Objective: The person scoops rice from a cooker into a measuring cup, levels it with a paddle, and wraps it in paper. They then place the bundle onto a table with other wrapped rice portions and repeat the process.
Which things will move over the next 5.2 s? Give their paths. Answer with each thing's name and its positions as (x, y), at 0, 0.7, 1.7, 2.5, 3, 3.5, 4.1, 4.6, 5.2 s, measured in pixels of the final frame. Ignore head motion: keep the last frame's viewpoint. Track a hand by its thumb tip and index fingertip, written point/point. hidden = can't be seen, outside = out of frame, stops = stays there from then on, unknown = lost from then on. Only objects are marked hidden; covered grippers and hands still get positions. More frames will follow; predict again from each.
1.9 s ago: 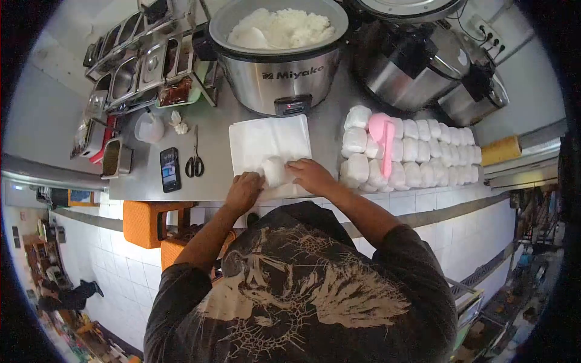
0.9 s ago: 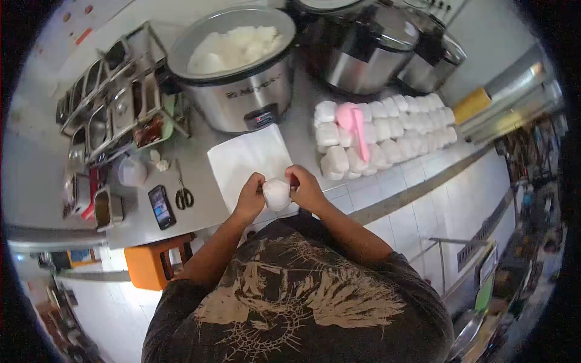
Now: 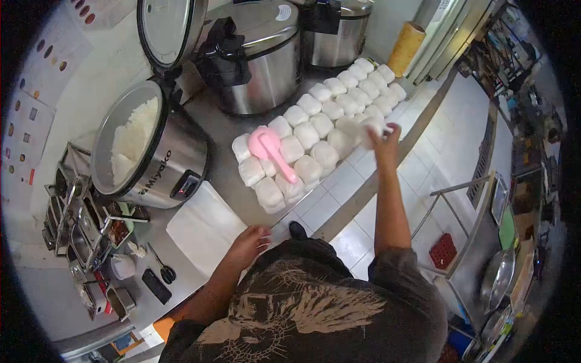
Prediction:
pink measuring scoop: (270, 150) (262, 145) (142, 126) (135, 129) (123, 129) (129, 164) (141, 136) (142, 137) (138, 145)
white rice paddle: (125, 163) (125, 163) (95, 161) (83, 151) (79, 162) (105, 178) (111, 164) (120, 137) (124, 141)
left hand: (261, 230)/(265, 229) (129, 231)/(130, 231) (90, 170)/(94, 162) (82, 171)/(79, 163) (79, 183)/(78, 178) (107, 203)/(108, 199) (103, 201)/(101, 182) (107, 165)/(110, 149) (112, 177)/(113, 155)
right hand: (366, 129)/(383, 125) (256, 160)/(259, 133) (129, 132)/(137, 125) (122, 141)/(127, 144) (119, 125)/(113, 119) (114, 172)/(117, 164) (124, 153)/(128, 157) (138, 152)/(136, 155) (133, 159)/(134, 166)

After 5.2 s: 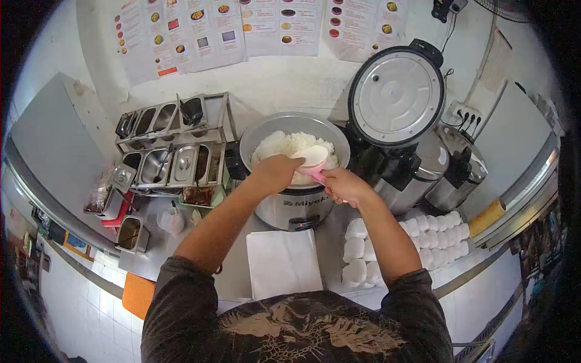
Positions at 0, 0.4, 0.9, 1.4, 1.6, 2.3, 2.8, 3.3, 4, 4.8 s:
pink measuring scoop: (315, 169) (319, 166) (300, 246) (285, 266) (284, 267) (334, 235) stops
white rice paddle: (310, 157) (292, 162) (271, 168) stops
left hand: (287, 172)/(300, 159) (274, 154)/(281, 147) (267, 206)/(266, 199) (263, 294)/(265, 283) (261, 291)/(263, 283) (261, 281)/(259, 272) (259, 293)/(259, 291) (255, 279)/(253, 280) (263, 269)/(263, 267) (274, 294)/(273, 279)
right hand: (322, 181)/(316, 185) (329, 180)/(324, 184) (321, 257)/(314, 241) (310, 275)/(296, 266) (308, 274)/(297, 263) (300, 286)/(301, 271) (307, 284)/(308, 281) (302, 270)/(305, 263) (284, 262)/(274, 253) (295, 290)/(290, 270)

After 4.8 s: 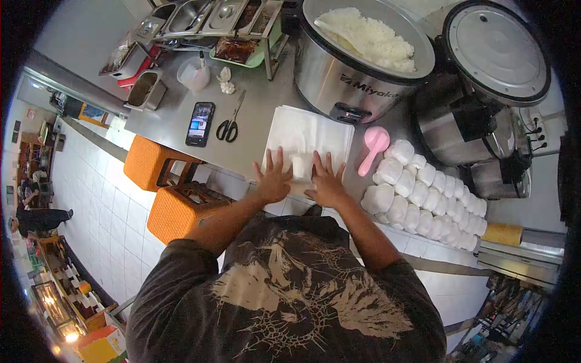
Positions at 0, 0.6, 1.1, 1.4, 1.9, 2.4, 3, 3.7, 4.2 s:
pink measuring scoop: (375, 144) (375, 144) (375, 144) (375, 144) (375, 144) (375, 144) (375, 144) (389, 142) (407, 28)
white rice paddle: (337, 35) (337, 35) (337, 35) (337, 35) (337, 35) (337, 35) (337, 35) (353, 40) outside
rice portion with white wrapping paper: (300, 167) (304, 168) (302, 165) (303, 164) (322, 177) (369, 218) (454, 237) hidden hidden
left hand: (285, 184)/(290, 167) (288, 171)/(290, 165) (280, 173)/(286, 166) (289, 161)/(289, 156) (316, 172)/(316, 165) (370, 217)/(373, 196) (348, 184)/(343, 186) (336, 28)/(337, 25) (287, 14)/(284, 11)
right hand: (310, 189)/(314, 163) (316, 174)/(316, 168) (318, 176)/(319, 172) (315, 168)/(316, 161) (337, 180)/(342, 173) (397, 234)/(392, 211) (460, 233)/(462, 238) (384, 162)/(385, 154) (424, 28)/(425, 23)

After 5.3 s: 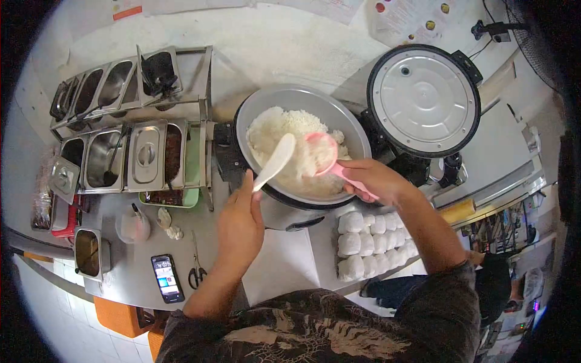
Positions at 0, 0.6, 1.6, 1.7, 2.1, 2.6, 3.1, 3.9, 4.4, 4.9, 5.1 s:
pink measuring scoop: (326, 159) (340, 169) (346, 176) (342, 175) (343, 175) (344, 207) (282, 278) (318, 249) (328, 237) stops
white rice paddle: (276, 160) (329, 152) (343, 161) (336, 159) (339, 161) (303, 154) (267, 149) stops
rice portion with white wrapping paper: (282, 265) (282, 265) (282, 265) (282, 265) (282, 265) (282, 265) (282, 265) (282, 265) (279, 272) (284, 286) (280, 283)
left hand: (260, 198)/(256, 178) (317, 169)/(320, 156) (335, 194)/(342, 175) (330, 184)/(338, 166) (332, 193)/(340, 169) (308, 184)/(306, 165) (261, 305)/(259, 289) (258, 300)/(257, 294) (264, 297)/(262, 290) (266, 306)/(263, 304) (260, 290)/(254, 292)
right hand: (345, 174)/(334, 168) (364, 195)/(353, 193) (365, 192)/(357, 196) (362, 192)/(355, 197) (366, 191)/(357, 193) (376, 239)/(361, 227) (311, 283)/(298, 277) (321, 277)/(330, 263) (304, 288)/(304, 280) (314, 288)/(313, 284) (310, 272)/(312, 266)

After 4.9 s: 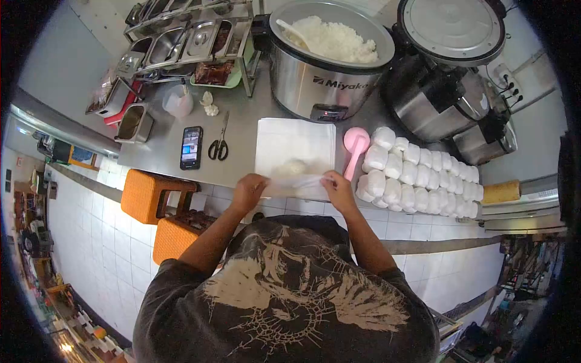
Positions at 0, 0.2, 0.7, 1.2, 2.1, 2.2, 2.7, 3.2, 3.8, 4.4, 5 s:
rice portion with white wrapping paper: (294, 172) (294, 174) (294, 166) (293, 169) (295, 173) (297, 172) (299, 169) (298, 173) (297, 169) (332, 180) (407, 216)
left hand: (267, 182)/(266, 180) (269, 169)/(264, 171) (274, 144)/(272, 133) (280, 172)/(279, 170) (286, 197)/(284, 174) (285, 194)/(285, 173) (285, 173)/(284, 165) (278, 182)/(283, 175) (283, 170)/(287, 162) (323, 174)/(326, 166) (402, 206)/(395, 200)
right hand: (322, 181)/(323, 178) (325, 168)/(329, 162) (297, 188)/(300, 169) (303, 162)/(295, 147) (305, 195)/(310, 171) (310, 194)/(310, 173) (312, 170)/(311, 166) (315, 181)/(312, 176) (309, 168)/(309, 164) (345, 182)/(348, 179) (424, 221)/(423, 205)

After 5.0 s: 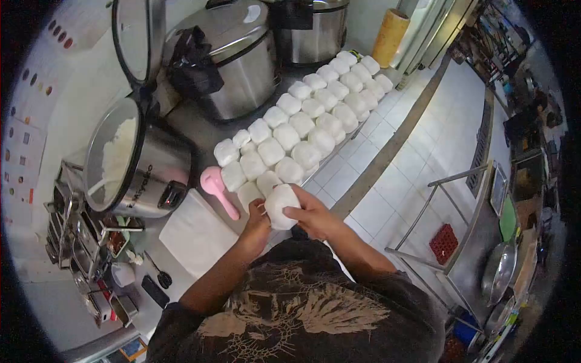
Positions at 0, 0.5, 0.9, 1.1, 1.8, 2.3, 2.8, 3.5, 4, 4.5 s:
pink measuring scoop: (215, 185) (215, 185) (215, 185) (215, 185) (105, 141) (119, 155) (112, 183) (109, 148) (107, 142) (101, 147)
white rice paddle: (103, 186) (103, 186) (103, 186) (103, 186) (80, 175) (93, 202) (90, 199) (89, 157) (90, 148) (85, 157)
rice portion with white wrapping paper: (282, 206) (368, 91) hidden hidden hidden hidden hidden hidden hidden hidden
left hand: (268, 205)/(267, 199) (213, 236)/(216, 237) (190, 248)/(194, 249) (135, 232)/(136, 232) (78, 193)/(79, 190) (102, 224)/(104, 219) (100, 220)/(100, 216) (92, 183)/(92, 168) (91, 173)/(91, 158) (89, 185)/(88, 168)
right hand: (287, 205)/(281, 185) (367, 87)/(373, 87) (351, 89)/(349, 86) (240, 182)/(234, 175) (105, 157)/(90, 142) (114, 151)/(113, 146) (102, 186)/(105, 178) (109, 167)/(112, 169) (107, 159)/(111, 165) (101, 165)/(106, 166)

